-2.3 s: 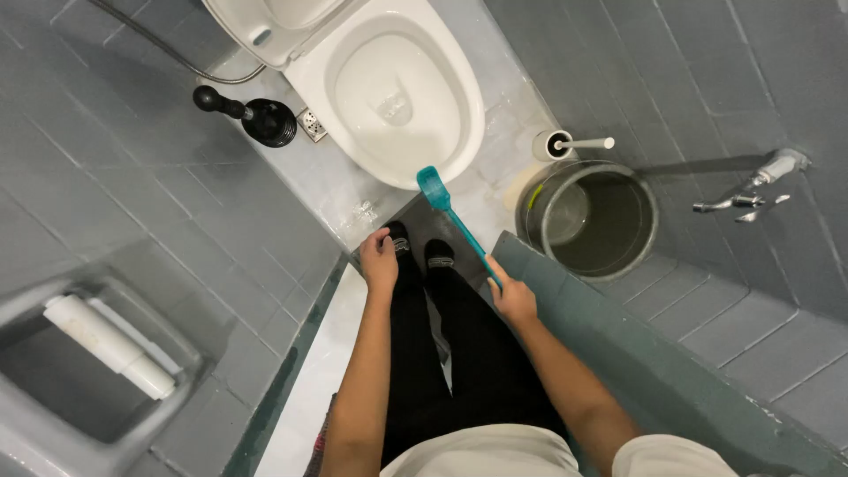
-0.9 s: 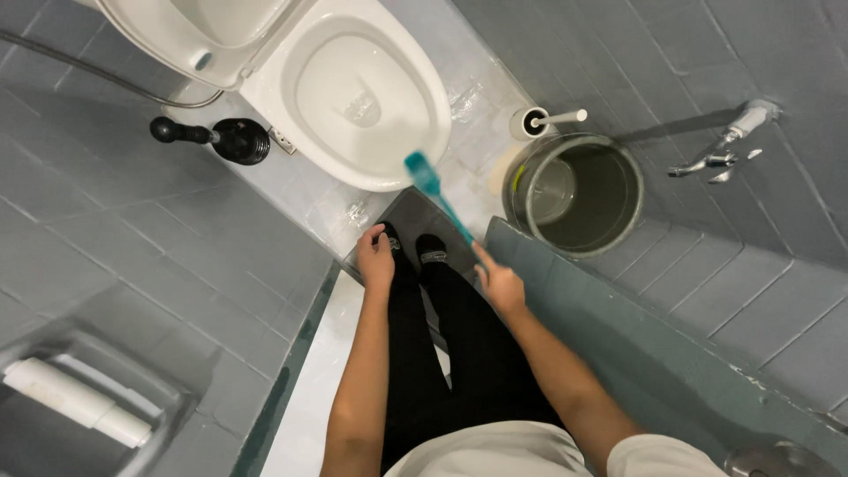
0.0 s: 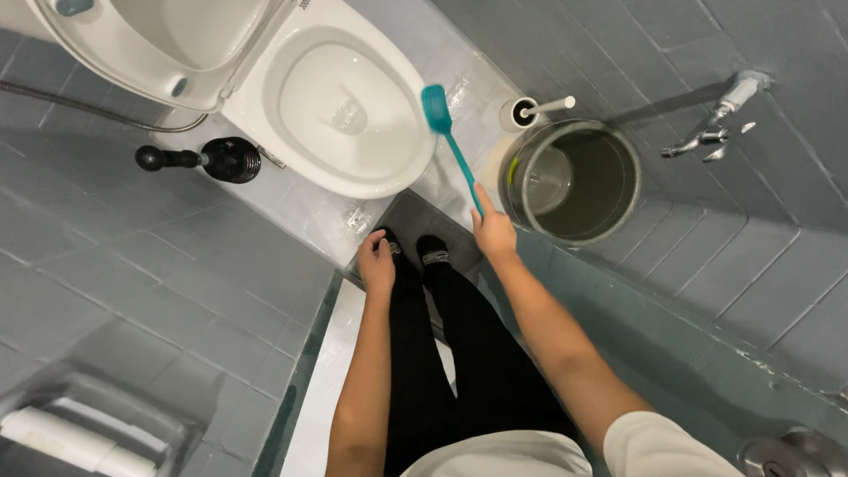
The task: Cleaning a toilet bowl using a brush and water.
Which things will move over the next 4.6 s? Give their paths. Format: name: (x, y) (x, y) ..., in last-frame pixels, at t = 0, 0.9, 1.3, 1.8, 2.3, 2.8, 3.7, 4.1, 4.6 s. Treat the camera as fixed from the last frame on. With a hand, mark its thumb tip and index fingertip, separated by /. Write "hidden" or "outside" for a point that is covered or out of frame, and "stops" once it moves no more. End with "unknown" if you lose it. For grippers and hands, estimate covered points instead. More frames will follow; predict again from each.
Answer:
teal long-handled scrub brush: (454, 148) (470, 186) (450, 140) (431, 136) (440, 149) (445, 168) (397, 121) (414, 136) (405, 123)
left hand: (384, 241)/(383, 233) (383, 242)/(384, 233) (383, 237)/(382, 229) (378, 233)/(377, 225) (375, 233)/(375, 226) (376, 234)/(377, 227) (376, 234)/(359, 216) stops
right hand: (476, 211)/(478, 184) (491, 251)/(494, 223) (471, 203)/(467, 174) (465, 196)/(456, 166) (476, 209)/(469, 181) (482, 226)/(476, 196) (433, 178)/(425, 146) (449, 193)/(442, 162) (441, 182)/(433, 152)

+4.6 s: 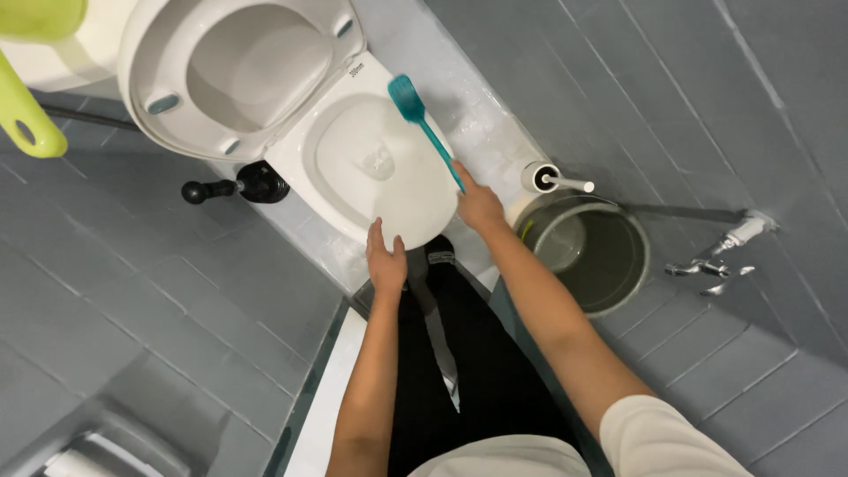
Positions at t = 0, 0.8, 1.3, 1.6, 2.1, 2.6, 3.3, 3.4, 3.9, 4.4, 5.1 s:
teal long-handled scrub brush: (429, 133) (452, 177) (433, 181) (448, 216) (437, 217) (452, 217) (443, 223) (452, 213) (431, 206) (439, 197) (393, 182)
left hand: (398, 238)/(378, 218) (403, 241)/(384, 221) (399, 238)/(379, 219) (398, 240)/(379, 221) (394, 242)/(376, 224) (394, 243)/(376, 225) (394, 237)/(372, 224) (392, 237)/(371, 225) (387, 239)/(362, 231) (378, 242)/(360, 236) (380, 242)/(371, 238)
right hand: (460, 192)/(454, 163) (495, 226)/(479, 198) (477, 232)/(461, 202) (499, 258)/(484, 233) (494, 252)/(475, 231) (506, 257)/(495, 235) (494, 260)/(477, 235) (500, 250)/(487, 223) (476, 240)/(462, 214) (496, 226)/(470, 208) (430, 206)/(414, 192)

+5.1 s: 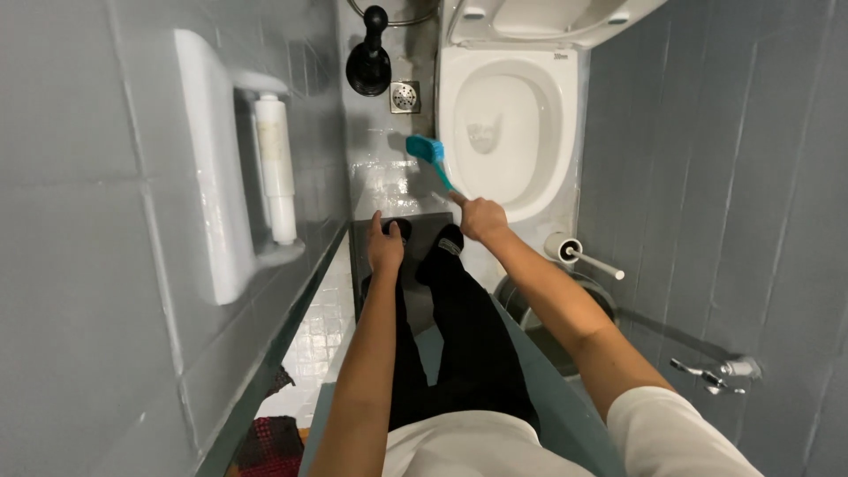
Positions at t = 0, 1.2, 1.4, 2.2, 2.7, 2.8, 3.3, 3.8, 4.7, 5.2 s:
teal long-handled scrub brush: (441, 175) (441, 174) (454, 170) (439, 177) (427, 164) (426, 146) (429, 144) (443, 193) (434, 167) (426, 157)
left hand: (392, 222)/(377, 212) (392, 215)/(375, 206) (397, 208)/(373, 197) (414, 218)/(388, 206) (441, 237)/(419, 237) (455, 237)/(432, 239) (481, 243)/(457, 249) (493, 257)/(472, 261) (499, 265)/(483, 271) (504, 266)/(487, 272)
right hand: (468, 217)/(453, 195) (466, 205)/(456, 184) (483, 203)/(470, 183) (485, 190)/(474, 170) (477, 166)/(456, 146) (478, 143)/(457, 128) (479, 146)/(456, 134) (492, 182)/(471, 174) (484, 169)/(482, 152) (482, 146)/(459, 134)

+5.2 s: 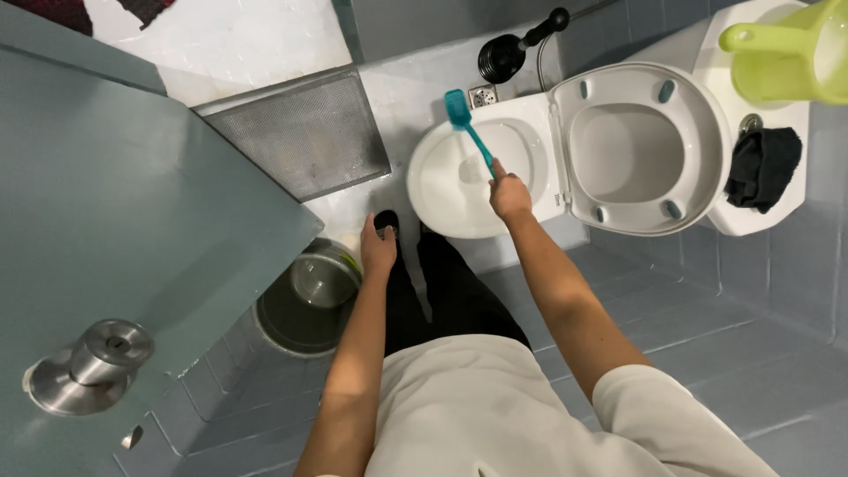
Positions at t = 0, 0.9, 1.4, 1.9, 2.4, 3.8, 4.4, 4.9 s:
teal long-handled scrub brush: (474, 136) (476, 149) (467, 158) (480, 149) (452, 174) (459, 174) (443, 211) (504, 243)
right hand: (492, 182)/(495, 161) (502, 195)/(501, 174) (493, 204)/(494, 182) (497, 197)/(500, 171) (476, 225)/(477, 201) (451, 208)/(448, 210) (456, 243)/(454, 242) (519, 267)/(516, 258)

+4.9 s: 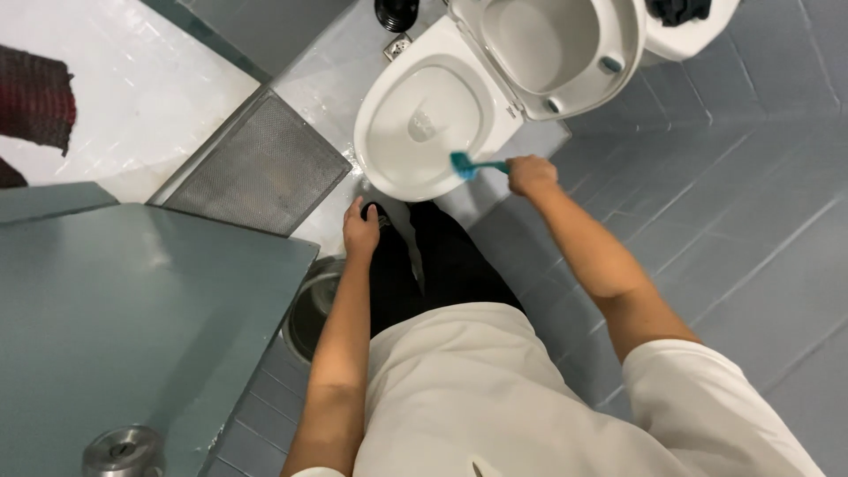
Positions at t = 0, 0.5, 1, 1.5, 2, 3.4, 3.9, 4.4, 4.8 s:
teal long-handled scrub brush: (489, 164) (512, 148) (486, 180) (507, 197) (439, 172) (448, 155) (462, 134) (453, 130) (415, 156)
left hand: (372, 204)/(359, 197) (370, 201)/(358, 193) (375, 192)/(362, 180) (367, 177)/(357, 165) (375, 178)/(370, 160) (380, 159)/(378, 142) stops
right hand: (515, 179)/(509, 172) (542, 176)/(530, 161) (516, 208)/(516, 193) (506, 246)/(505, 239) (427, 218)/(418, 215) (422, 194)/(426, 189) (430, 172)/(439, 167) (426, 161)/(430, 160) (394, 192)/(397, 187)

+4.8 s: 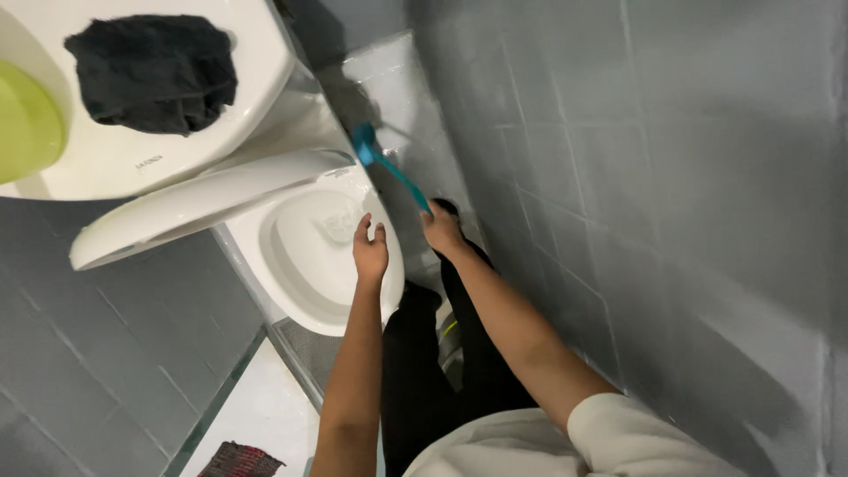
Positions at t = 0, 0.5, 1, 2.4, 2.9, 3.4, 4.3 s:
teal long-handled scrub brush: (395, 171) (400, 143) (393, 141) (434, 204) (302, 284) (371, 269) (423, 240)
left hand: (379, 225)/(367, 215) (382, 227)/(370, 218) (381, 227)/(370, 219) (392, 261)/(398, 254) (352, 297)/(355, 288) (391, 290)/(401, 282) (446, 255)/(459, 248)
right hand: (424, 211)/(426, 197) (424, 189)/(429, 174) (420, 187)/(423, 174) (438, 276)/(455, 244) (359, 343)/(337, 309) (340, 252)/(334, 239) (341, 252)/(327, 240)

